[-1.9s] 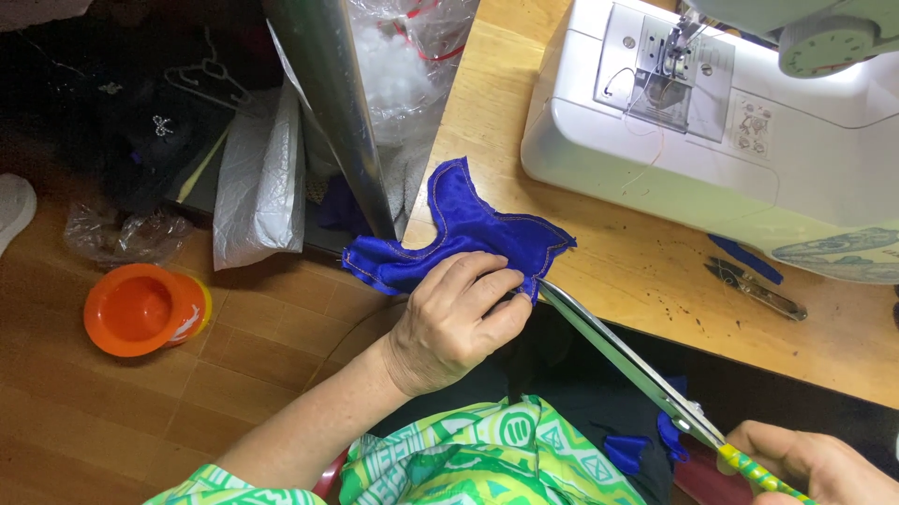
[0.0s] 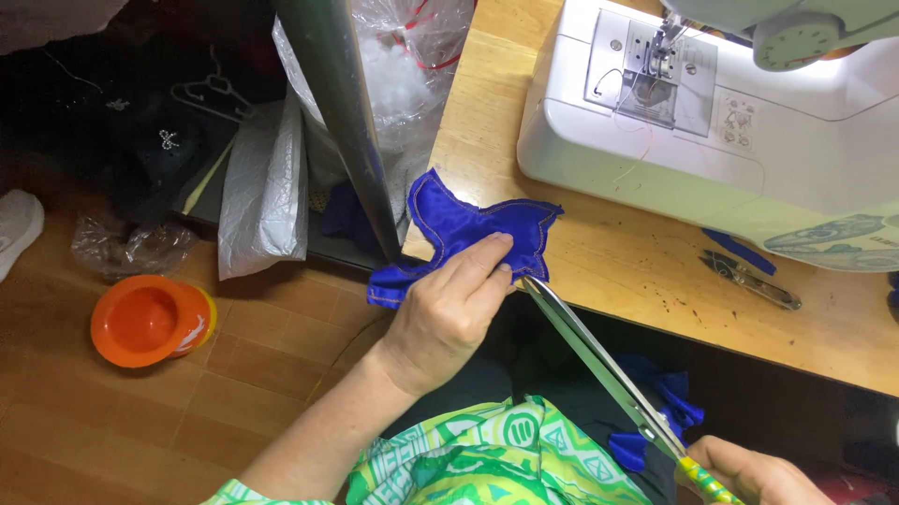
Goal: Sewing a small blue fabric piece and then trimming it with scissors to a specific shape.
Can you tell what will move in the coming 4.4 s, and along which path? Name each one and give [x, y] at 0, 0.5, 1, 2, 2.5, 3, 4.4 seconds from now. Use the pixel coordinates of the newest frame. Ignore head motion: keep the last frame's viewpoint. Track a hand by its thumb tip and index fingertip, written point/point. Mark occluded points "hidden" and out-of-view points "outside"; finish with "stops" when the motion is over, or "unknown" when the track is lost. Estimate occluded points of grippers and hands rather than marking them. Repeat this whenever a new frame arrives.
stitched blue satin fabric piece: [471, 241] [473, 252] [470, 246] [473, 250] [494, 242] [522, 247] [511, 236]
large scissors with green and yellow handles: hidden hidden [651, 420] [650, 426] [663, 437] [678, 450] [694, 408]
left hand: [506, 275]/[506, 267] [519, 277]/[522, 281] [518, 276]/[519, 282] [524, 281]/[511, 291] [520, 309]/[519, 262] [536, 289]/[528, 301] [529, 285]/[515, 296]

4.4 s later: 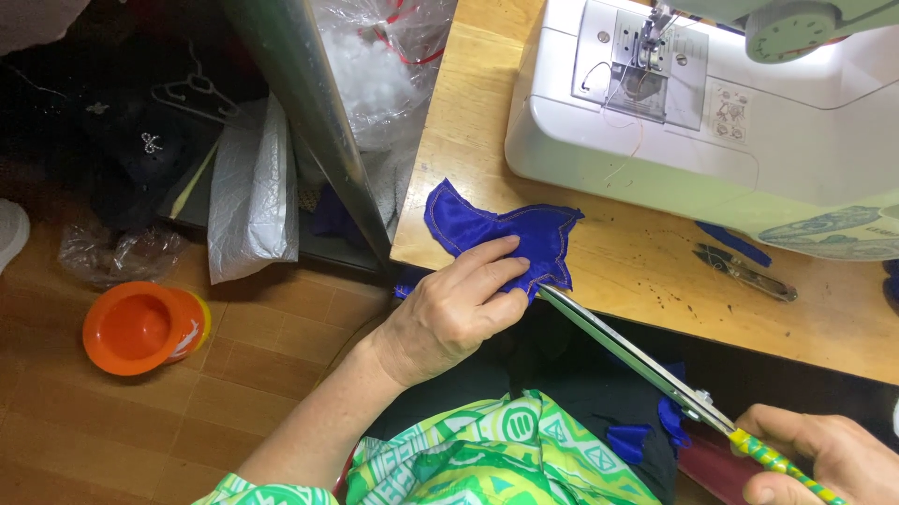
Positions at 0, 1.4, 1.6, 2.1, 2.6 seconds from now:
stitched blue satin fabric piece: [499, 238] [565, 287] [596, 269] [587, 253] [638, 300]
large scissors with green and yellow handles: [691, 403] outside outside outside hidden
left hand: [519, 289]/[504, 301] [500, 354]/[601, 327] [577, 316]/[592, 288] [594, 283]/[576, 258] [628, 372]/[626, 328]
right hand: [738, 476]/[741, 466] outside outside outside outside

